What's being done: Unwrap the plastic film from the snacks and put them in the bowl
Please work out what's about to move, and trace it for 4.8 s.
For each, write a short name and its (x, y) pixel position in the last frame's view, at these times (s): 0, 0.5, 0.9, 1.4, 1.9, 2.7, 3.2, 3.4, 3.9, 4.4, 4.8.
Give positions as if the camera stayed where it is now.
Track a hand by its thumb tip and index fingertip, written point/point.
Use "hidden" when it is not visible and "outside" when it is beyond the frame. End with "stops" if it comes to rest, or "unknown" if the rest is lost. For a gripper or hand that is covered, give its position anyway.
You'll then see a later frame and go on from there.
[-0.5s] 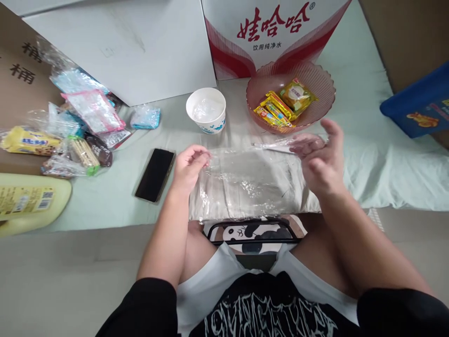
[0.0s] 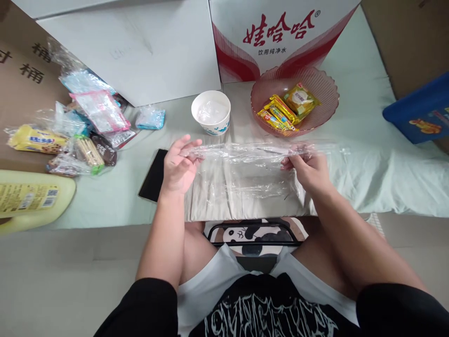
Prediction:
clear plastic film: (256, 167) (250, 159) (252, 167) (250, 164) (252, 159) (250, 171) (247, 193) (251, 184) (252, 170) (252, 169) (252, 182)
left hand: (196, 158)/(195, 145) (211, 151)/(209, 150) (211, 164)/(205, 164) (193, 139)/(203, 155) (205, 163)/(202, 153) (206, 164)/(208, 144) (223, 181)/(238, 160) (213, 167)/(216, 144) (240, 161)/(218, 136) (243, 168)/(242, 164) (237, 168)/(236, 170)
right hand: (283, 148)/(289, 153) (287, 149)/(291, 151) (301, 148)/(308, 157) (299, 142)/(292, 151) (289, 160)/(301, 134) (293, 172)/(283, 149) (251, 189)/(250, 186) (254, 180)/(261, 183) (257, 160)/(261, 166) (260, 159)/(257, 156) (265, 167)/(265, 163)

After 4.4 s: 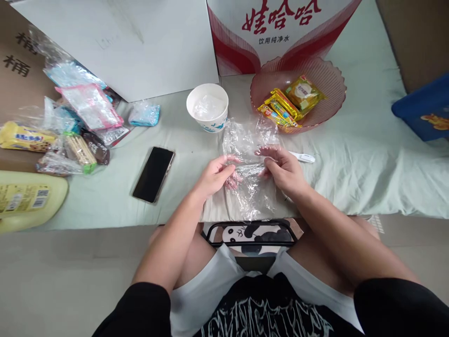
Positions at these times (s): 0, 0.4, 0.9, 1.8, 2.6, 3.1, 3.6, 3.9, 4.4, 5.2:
clear plastic film: (251, 168) (251, 182) (254, 180) (254, 175) (251, 167) (251, 170) (240, 163) (246, 171) (250, 185) (239, 168)
left hand: (242, 167)/(241, 164) (235, 168)/(234, 170) (227, 163)/(235, 163) (234, 166)/(224, 151) (237, 165)/(236, 162) (236, 172)/(232, 156) (242, 167)/(243, 166) (248, 173)/(250, 175) (242, 172)/(245, 176) (232, 167)/(222, 166)
right hand: (260, 158)/(257, 155) (265, 167)/(264, 162) (267, 166)/(269, 178) (286, 157)/(278, 142) (265, 163)/(266, 162) (262, 167)/(269, 155) (249, 189)/(247, 185) (253, 173)/(252, 167) (261, 174)/(256, 180) (253, 169)/(256, 173)

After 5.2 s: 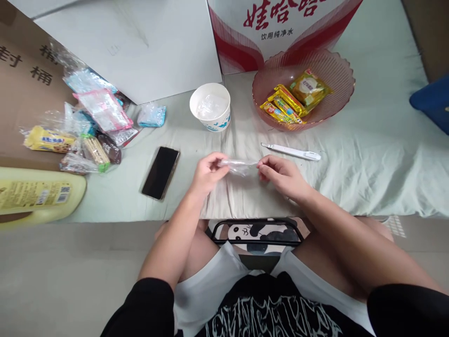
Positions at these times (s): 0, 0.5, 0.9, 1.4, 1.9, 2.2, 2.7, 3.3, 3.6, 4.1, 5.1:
clear plastic film: (240, 167) (215, 100) hidden hidden hidden hidden hidden hidden hidden hidden hidden
blue snack packets: (152, 116) (152, 116) (153, 116) (153, 115) (130, 112) (203, 146) (272, 162) (230, 152) (238, 152) (221, 141) (251, 167)
clear plastic film: (151, 113) (151, 113) (152, 113) (152, 113) (130, 112) (203, 146) (271, 162) (231, 153) (239, 153) (222, 142) (243, 164)
white utility knife: (291, 152) (291, 152) (291, 152) (291, 152) (291, 152) (291, 152) (291, 152) (284, 150) (268, 158) (261, 161) (285, 152)
left hand: (233, 166)/(224, 165) (210, 110)/(206, 105) unknown
right hand: (254, 168)/(258, 171) (254, 167)/(254, 171) (255, 166)/(254, 170) (253, 172)/(253, 177) (253, 174)/(254, 178) (263, 166)/(263, 163) (268, 158)/(281, 154) (287, 153)/(287, 149) (268, 162)/(263, 161) (267, 164)/(260, 167) (265, 172)/(253, 153)

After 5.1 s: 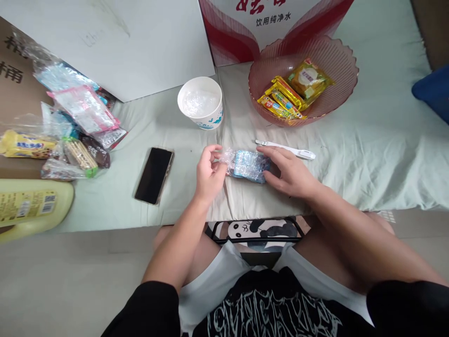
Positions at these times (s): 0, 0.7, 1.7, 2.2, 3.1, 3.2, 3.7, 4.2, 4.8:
blue snack packets: (250, 166) (255, 165) (253, 171) (253, 171) (250, 165) (251, 165) (254, 164) (272, 155) (340, 72)
clear plastic film: (242, 164) (252, 164) (254, 185) (253, 192) (248, 179) (250, 177) (239, 192) (248, 180) (257, 178)
left hand: (224, 161)/(222, 148) (209, 156)/(206, 158) (223, 191)/(228, 196) (229, 187)/(231, 186) (234, 165)/(225, 162) (232, 167)/(227, 167) (231, 156)/(234, 168) (221, 146)/(223, 159) (222, 148)/(224, 158)
right hand: (265, 171)/(252, 151) (300, 151)/(290, 154) (286, 182)/(288, 183) (282, 177)/(272, 166) (264, 166)/(256, 150) (265, 165)/(258, 154) (253, 178)/(249, 157) (269, 161)/(260, 148) (325, 94)/(327, 82)

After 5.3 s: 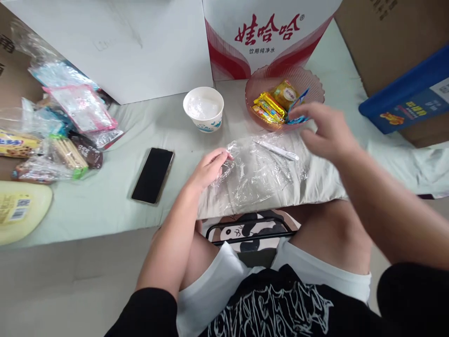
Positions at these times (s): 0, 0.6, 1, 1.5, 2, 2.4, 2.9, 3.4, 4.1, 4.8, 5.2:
clear plastic film: (254, 173) (255, 182) (254, 172) (254, 158) (259, 161) (260, 163) (249, 156) (280, 220) (253, 170) (249, 176) (254, 180)
left hand: (232, 153)/(232, 161) (230, 165)/(226, 169) (216, 154)/(204, 143) (221, 152)/(212, 143) (210, 149)/(203, 148) (203, 149)/(197, 152) (215, 152)/(207, 137) (223, 173)/(231, 151) (228, 145)/(216, 131) (232, 148)/(225, 154) (239, 159)/(231, 161)
right hand: (299, 129)/(285, 119) (279, 142)/(276, 149) (292, 139)/(288, 142) (274, 152)/(277, 151) (290, 140)/(290, 140) (297, 145)/(302, 152) (284, 150)/(294, 131) (276, 156)/(263, 152) (253, 170)/(259, 170) (251, 177)/(253, 175) (283, 156)/(270, 130)

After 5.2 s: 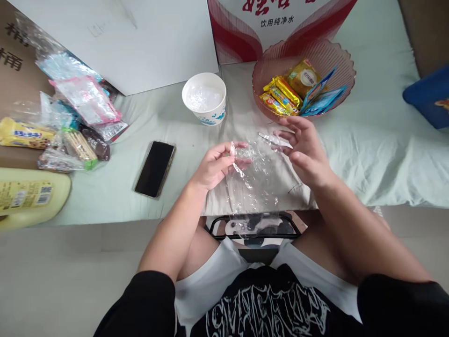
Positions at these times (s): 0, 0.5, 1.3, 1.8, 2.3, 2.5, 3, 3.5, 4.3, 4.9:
clear plastic film: (254, 183) (254, 175) (257, 171) (251, 162) (263, 162) (261, 162) (264, 181) (248, 170) (249, 169) (256, 166)
left hand: (238, 159)/(231, 160) (238, 151)/(230, 156) (245, 155)/(241, 153) (236, 145)/(231, 147) (249, 162)/(250, 155) (246, 158)/(245, 152) (247, 166)/(247, 160) (233, 154)/(235, 153) (227, 149)/(229, 154) (235, 160)/(233, 140)
right hand: (288, 158)/(277, 124) (273, 150)/(284, 148) (272, 152)/(290, 119) (258, 160)/(261, 165) (273, 151)/(269, 155) (274, 156)/(272, 157) (273, 153)/(280, 157) (276, 151)/(280, 141) (272, 158)/(275, 148) (264, 160)/(267, 163)

